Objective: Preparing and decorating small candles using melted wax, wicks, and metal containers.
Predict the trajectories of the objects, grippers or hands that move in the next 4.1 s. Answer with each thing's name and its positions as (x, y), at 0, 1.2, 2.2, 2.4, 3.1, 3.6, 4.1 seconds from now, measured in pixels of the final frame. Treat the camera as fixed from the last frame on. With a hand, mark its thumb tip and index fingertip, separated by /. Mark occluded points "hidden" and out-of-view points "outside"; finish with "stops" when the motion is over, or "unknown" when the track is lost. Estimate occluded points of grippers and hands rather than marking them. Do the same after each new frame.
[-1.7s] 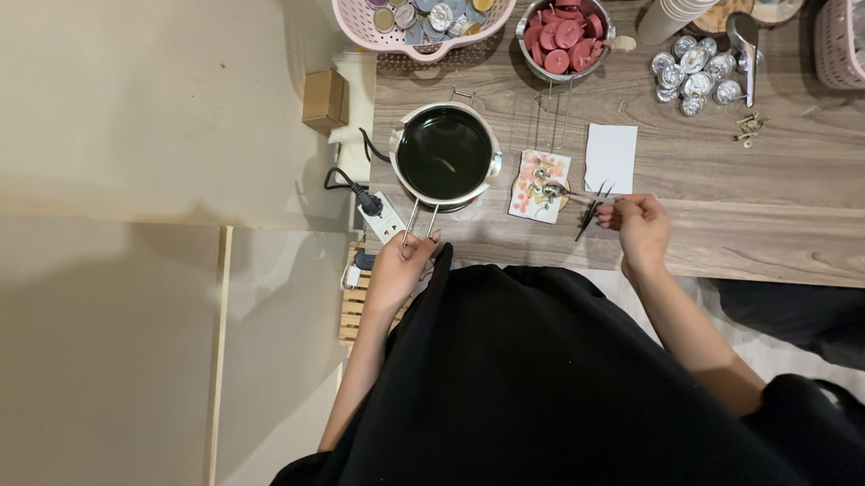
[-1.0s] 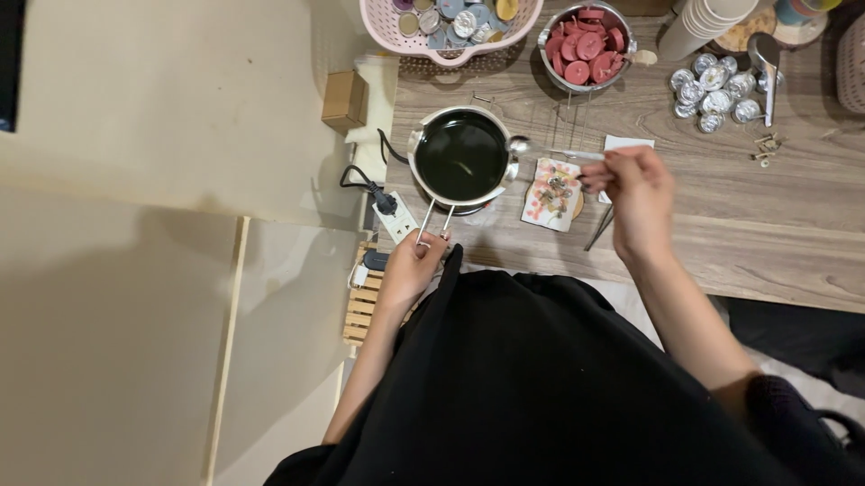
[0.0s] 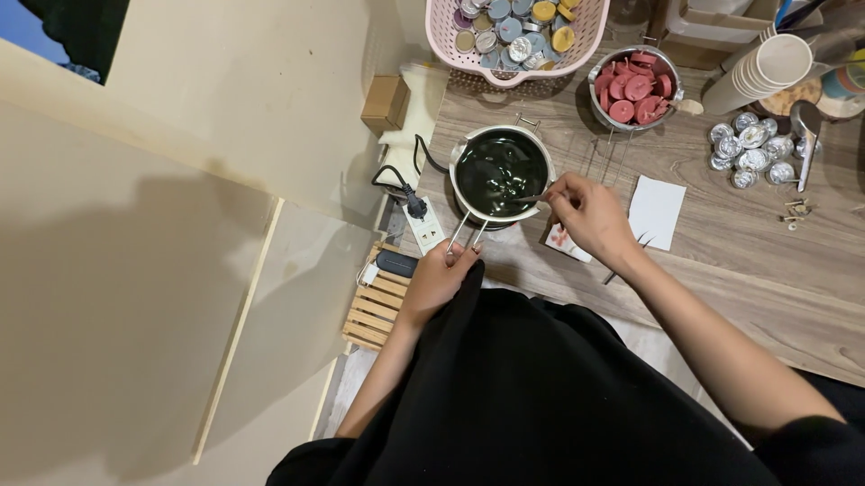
long-handled metal spoon: (530, 198) (536, 213) (537, 212) (536, 211) (535, 208) (554, 197) (616, 245)
right hand: (554, 197)/(551, 199) (567, 215)/(560, 220) (573, 214)/(564, 216) (576, 209)/(566, 213) (574, 204)/(567, 208) (603, 198)/(595, 199) (653, 253)/(647, 252)

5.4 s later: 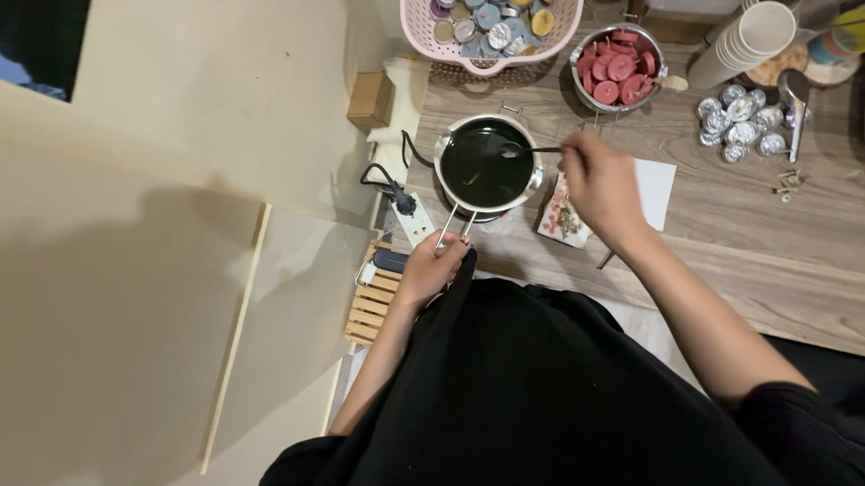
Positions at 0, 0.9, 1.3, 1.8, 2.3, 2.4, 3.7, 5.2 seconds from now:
long-handled metal spoon: (543, 150) (505, 196) (507, 200) (507, 208) (505, 211) (505, 210) (514, 170) (634, 221)
right hand: (569, 153)/(564, 148) (526, 194)/(528, 196) (531, 202)/(532, 208) (531, 215)/(531, 219) (527, 221)/(525, 220) (524, 220)/(523, 220) (563, 179)/(554, 182) (663, 238)/(657, 237)

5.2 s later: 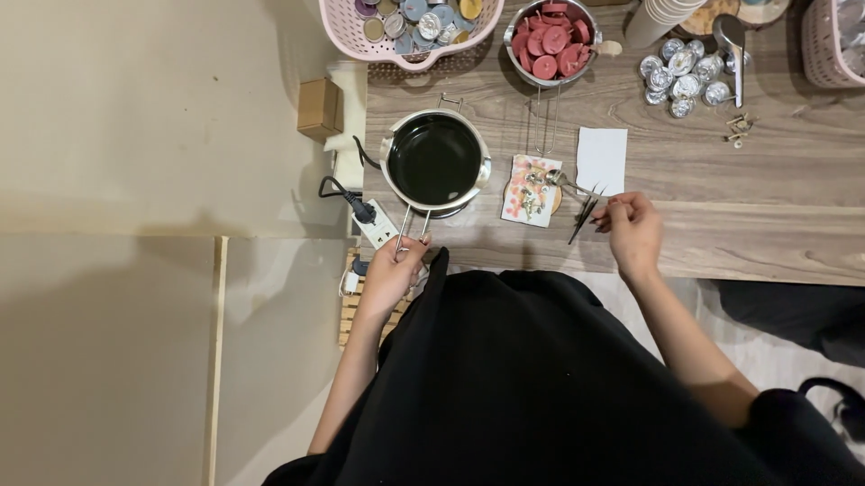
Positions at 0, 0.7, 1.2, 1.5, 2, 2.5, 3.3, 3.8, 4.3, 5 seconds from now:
long-handled metal spoon: (585, 190) (587, 180) (584, 194) (587, 184) (581, 177) (447, 136) (438, 190) (433, 189) (426, 196) (451, 146)
right hand: (616, 202)/(610, 202) (612, 190)/(605, 193) (613, 201)/(607, 200) (615, 192)/(608, 195) (615, 185)/(607, 183) (463, 141)/(466, 133) (455, 184)/(461, 187) (458, 182)/(459, 190) (446, 200)/(448, 202) (468, 159)/(472, 154)

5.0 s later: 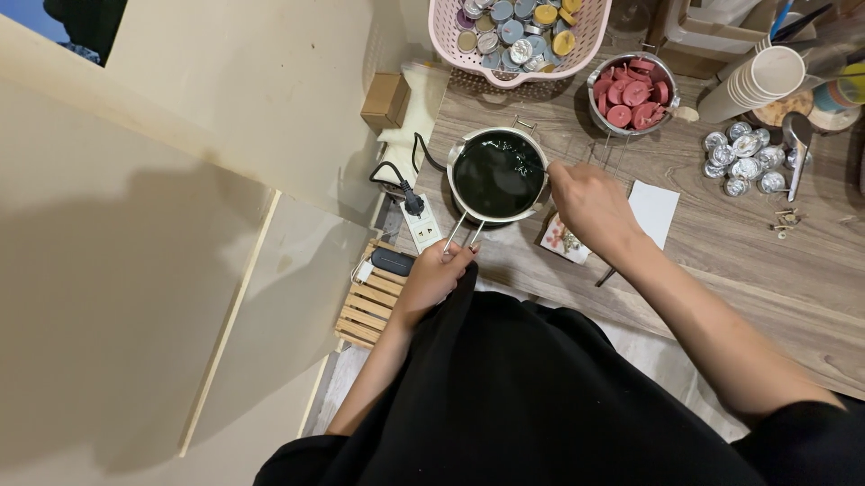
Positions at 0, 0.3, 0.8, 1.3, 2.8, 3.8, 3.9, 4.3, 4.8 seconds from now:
long-handled metal spoon: (543, 170) (537, 201) (510, 204) (507, 208) (519, 224) (565, 209) (601, 216) (619, 250) (619, 202)
right hand: (557, 186)/(562, 183) (547, 199)/(551, 197) (528, 205)/(529, 213) (528, 211)/(530, 220) (545, 234)/(543, 237) (607, 229)/(598, 227) (642, 239)/(635, 235) (642, 266)/(640, 267) (656, 225)/(648, 224)

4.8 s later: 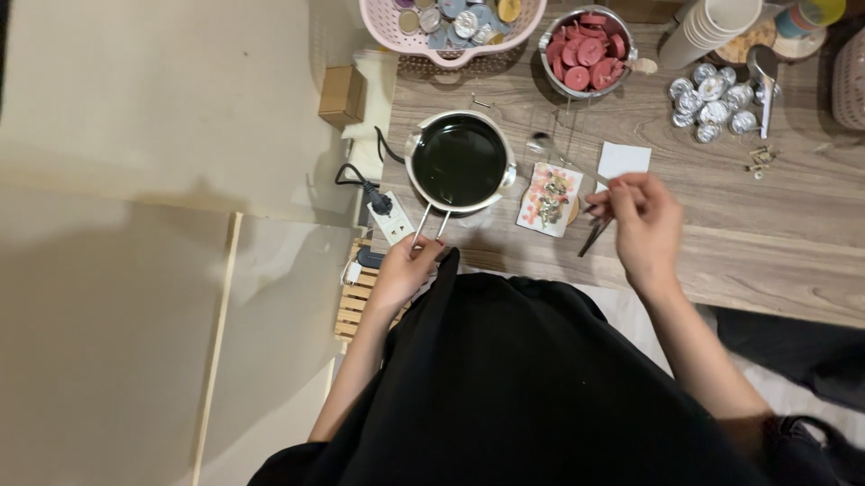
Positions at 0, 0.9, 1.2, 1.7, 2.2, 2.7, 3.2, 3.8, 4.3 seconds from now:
long-handled metal spoon: (578, 166) (481, 186) (472, 193) (466, 194) (463, 201) (497, 151) (503, 183) (480, 201) (474, 207)
right hand: (618, 185)/(611, 184) (493, 185)/(496, 187) (491, 192)/(495, 199) (489, 194)/(493, 202) (486, 211)/(483, 213) (507, 162)/(513, 159) (515, 176)/(516, 177) (502, 200)/(507, 208) (499, 212)/(500, 216)

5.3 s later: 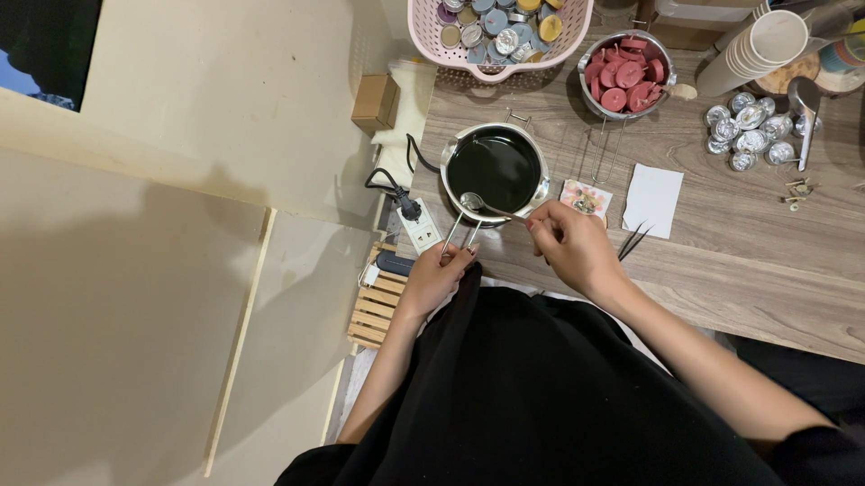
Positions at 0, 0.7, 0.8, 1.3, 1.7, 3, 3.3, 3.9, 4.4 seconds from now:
long-handled metal spoon: (508, 213) (506, 208) (506, 208) (511, 213) (512, 214) (509, 218) (511, 218) (509, 220) (528, 222)
right hand: (532, 223)/(530, 231) (534, 218)/(530, 221) (536, 218)/(533, 221) (543, 223)/(538, 225) (545, 226)/(540, 229) (534, 229)/(530, 237) (539, 230)/(533, 237) (539, 237)/(533, 239) (558, 236)/(552, 240)

